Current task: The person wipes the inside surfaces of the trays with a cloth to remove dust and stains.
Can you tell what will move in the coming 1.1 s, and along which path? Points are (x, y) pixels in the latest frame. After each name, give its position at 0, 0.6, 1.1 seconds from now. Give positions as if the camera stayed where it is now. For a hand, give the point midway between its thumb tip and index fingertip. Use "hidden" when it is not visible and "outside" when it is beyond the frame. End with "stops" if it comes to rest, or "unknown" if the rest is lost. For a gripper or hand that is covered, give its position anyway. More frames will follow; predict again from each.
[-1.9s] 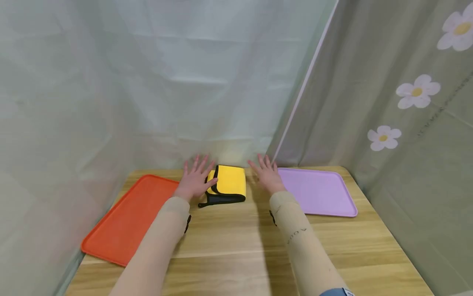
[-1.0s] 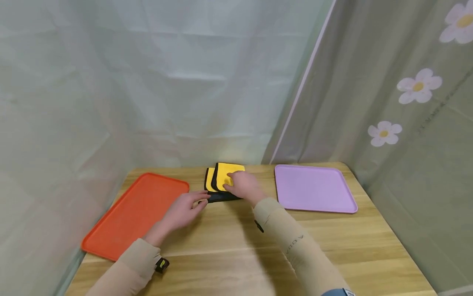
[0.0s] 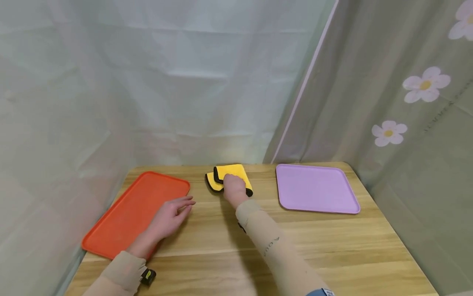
yellow cloth with black trim: (229, 179) (238, 198) (248, 207)
left hand: (185, 206) (167, 205) (150, 199)
right hand: (220, 189) (242, 198) (240, 214)

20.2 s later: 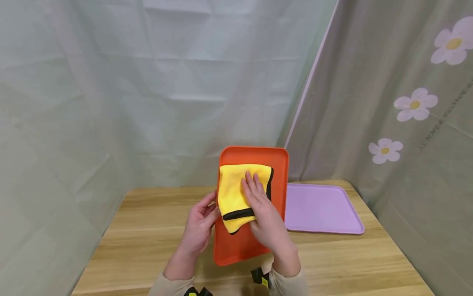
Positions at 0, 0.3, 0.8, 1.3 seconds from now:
yellow cloth with black trim: (245, 195) (247, 197) (252, 196) (258, 195)
right hand: (240, 195) (242, 195) (251, 197) (256, 194)

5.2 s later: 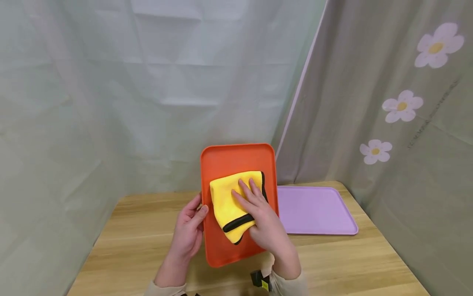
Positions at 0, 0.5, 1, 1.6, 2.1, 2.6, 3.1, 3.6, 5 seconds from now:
yellow cloth with black trim: (238, 204) (245, 202) (248, 202) (248, 202) (243, 204) (234, 208) (228, 213) (229, 213) (243, 209)
right hand: (239, 207) (246, 204) (249, 203) (248, 203) (245, 203) (233, 211) (223, 218) (226, 214) (246, 208)

